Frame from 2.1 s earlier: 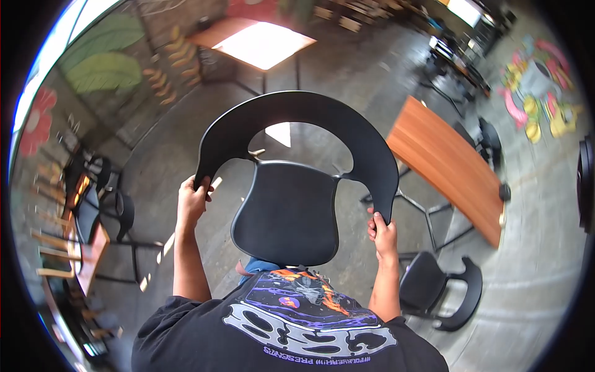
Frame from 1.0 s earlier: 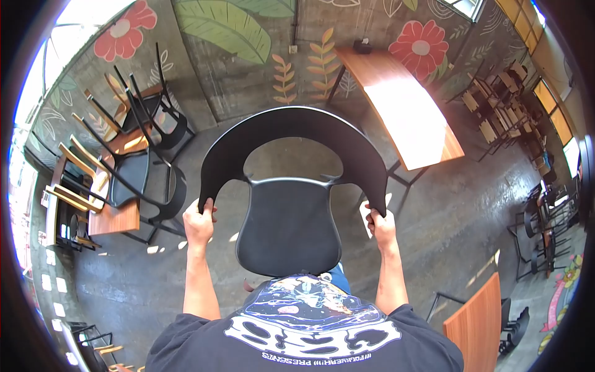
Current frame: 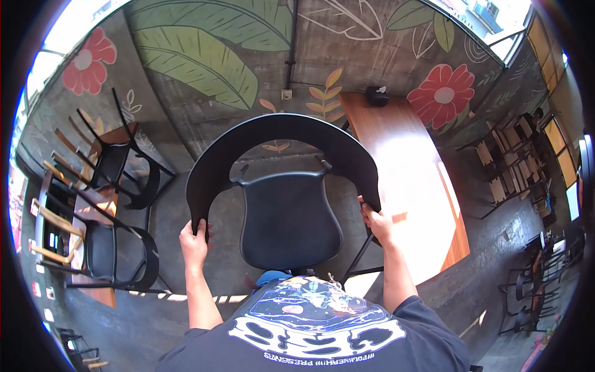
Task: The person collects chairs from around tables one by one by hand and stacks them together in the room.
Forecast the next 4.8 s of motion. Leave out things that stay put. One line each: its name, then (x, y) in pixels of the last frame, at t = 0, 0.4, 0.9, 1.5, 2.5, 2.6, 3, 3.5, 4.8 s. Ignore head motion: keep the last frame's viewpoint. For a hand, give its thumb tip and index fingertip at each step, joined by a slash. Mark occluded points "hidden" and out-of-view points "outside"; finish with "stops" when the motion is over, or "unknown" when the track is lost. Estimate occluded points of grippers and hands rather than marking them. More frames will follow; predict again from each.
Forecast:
black plastic armchair: (286, 193) (280, 148) (278, 134) (288, 131) (298, 139) (297, 138) (296, 135) (299, 137) (307, 162)
left hand: (202, 219)/(206, 222) (217, 182)/(219, 185) (243, 185)/(247, 190) (297, 178)/(295, 180) (261, 142)/(258, 146) (260, 139)/(258, 143) (259, 140)/(259, 142) (259, 141)/(259, 144) (340, 268)/(362, 263)
right hand: (364, 204)/(358, 201) (330, 141)/(328, 142) (292, 114)/(298, 117) (288, 117)/(291, 111) (291, 176)/(291, 183) (288, 176)/(289, 183) (284, 170)/(290, 174) (286, 170)/(292, 175) (324, 323)/(339, 321)

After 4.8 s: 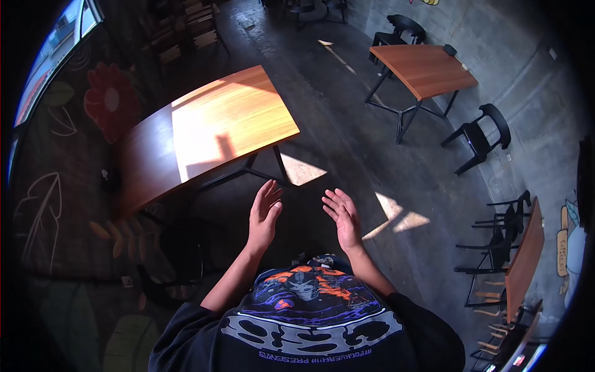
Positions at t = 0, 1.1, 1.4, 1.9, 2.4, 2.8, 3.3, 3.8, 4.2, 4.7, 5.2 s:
dark grey plastic armchair: (480, 137) (480, 137) (480, 137) (480, 137) (480, 137) (480, 137) (479, 137) (479, 136) (483, 134) (490, 138) (492, 174)
left hand: (280, 205)/(272, 182) (472, 124)/(473, 117) (479, 128)/(479, 121) (506, 126)/(506, 118) (508, 119)/(505, 115) (505, 113)/(500, 117) (496, 108)/(491, 117) (498, 116)/(497, 122) (503, 112)/(501, 117) (517, 124)/(514, 125) (527, 157)/(521, 155)
right hand: (341, 205)/(336, 190) (490, 141)/(486, 138) (497, 144)/(494, 141) (519, 140)/(516, 138) (519, 132)/(517, 131) (515, 131)/(514, 133) (504, 139)/(504, 140) (507, 138)/(505, 136) (516, 137)/(510, 132) (515, 136)/(510, 131) (532, 147)/(516, 140)

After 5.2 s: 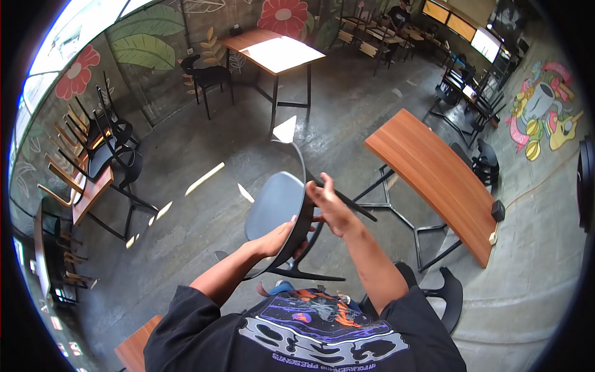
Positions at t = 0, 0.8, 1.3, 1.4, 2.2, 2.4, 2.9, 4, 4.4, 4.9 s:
dark grey plastic armchair: (284, 214) (241, 159) (234, 124) (232, 110) (225, 89) stops
left hand: (297, 214)/(313, 231) (258, 141)/(260, 150) (225, 148)/(233, 148) (214, 125)/(220, 125) (202, 76)/(203, 75) (201, 74)/(201, 74) (205, 74)/(207, 73) (208, 71)/(208, 65) (230, 56)/(238, 56) (208, 95)/(219, 100)
right hand: (309, 188)/(324, 178) (253, 113)/(251, 110) (228, 86)/(233, 81) (232, 71)/(238, 69) (246, 80)/(245, 81) (240, 77)/(240, 79) (229, 83)/(230, 85) (223, 81)/(223, 84) (223, 67)/(226, 67) (181, 126)/(190, 128)

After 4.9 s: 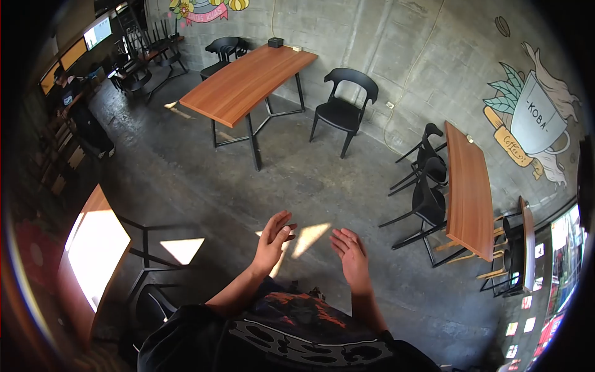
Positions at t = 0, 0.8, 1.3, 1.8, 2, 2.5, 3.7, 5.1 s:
black plastic armchair: (343, 105) (343, 105) (343, 105) (343, 105) (343, 105) (344, 108) (354, 102) (309, 207)
left hand: (286, 226)/(284, 211) (334, 105)/(332, 102) (344, 90)/(339, 88) (353, 72)/(348, 70) (349, 68)/(344, 66) (330, 75)/(325, 77) (337, 66)/(335, 71) (371, 238)/(363, 240)
right hand: (350, 238)/(342, 230) (364, 121)/(360, 119) (369, 92)/(365, 92) unknown

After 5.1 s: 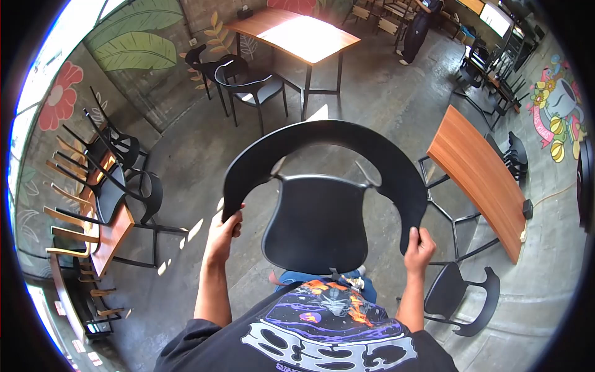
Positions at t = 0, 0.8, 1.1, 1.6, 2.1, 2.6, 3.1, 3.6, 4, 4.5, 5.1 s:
black plastic armchair: (320, 200) (361, 121) (380, 97) (399, 49) (402, 39) (386, 22) (362, 12) (340, 12) (326, 19) (317, 24) (312, 21)
left hand: (240, 212)/(245, 208) (327, 94)/(330, 90) (350, 63)/(351, 67) (373, 21)/(373, 25) (382, 15)/(383, 18) (369, 4)/(370, 6) outside outside outside (304, 7)/(302, 8) (302, 5)/(298, 4)
right hand: (415, 227)/(416, 238) (430, 133)/(426, 134) (437, 108)/(434, 107) (439, 60)/(438, 58) (435, 43)/(434, 42) (416, 21)/(415, 20) (389, 8)/(387, 8) (363, 7)/(361, 9) (345, 12)/(344, 14) (332, 16)/(331, 17) (326, 7)/(328, 10)

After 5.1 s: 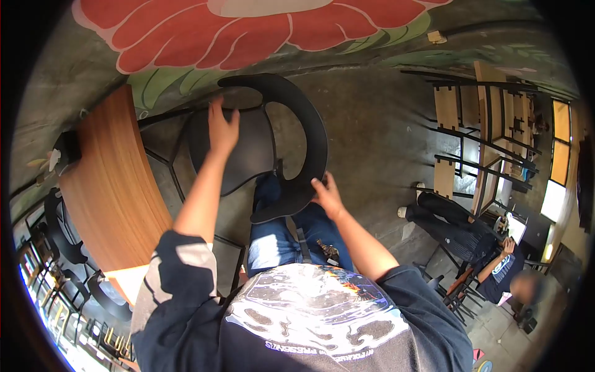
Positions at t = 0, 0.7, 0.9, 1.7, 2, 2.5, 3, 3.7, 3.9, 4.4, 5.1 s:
black plastic armchair: (260, 147) (255, 143) (254, 143) (230, 149) (230, 149) (230, 149) (230, 149) (230, 149) (230, 149) (230, 149) hidden
left hand: (238, 113)/(224, 98) (275, 218)/(281, 203) (274, 220)/(277, 204) (290, 342)/(271, 323) outside/(279, 365) outside outside outside unknown
right hand: (313, 179)/(318, 172) (321, 159)/(319, 155) (322, 165)/(321, 158) (324, 281)/(308, 273) (309, 335)/(295, 330) outside/(304, 370) outside outside outside outside outside

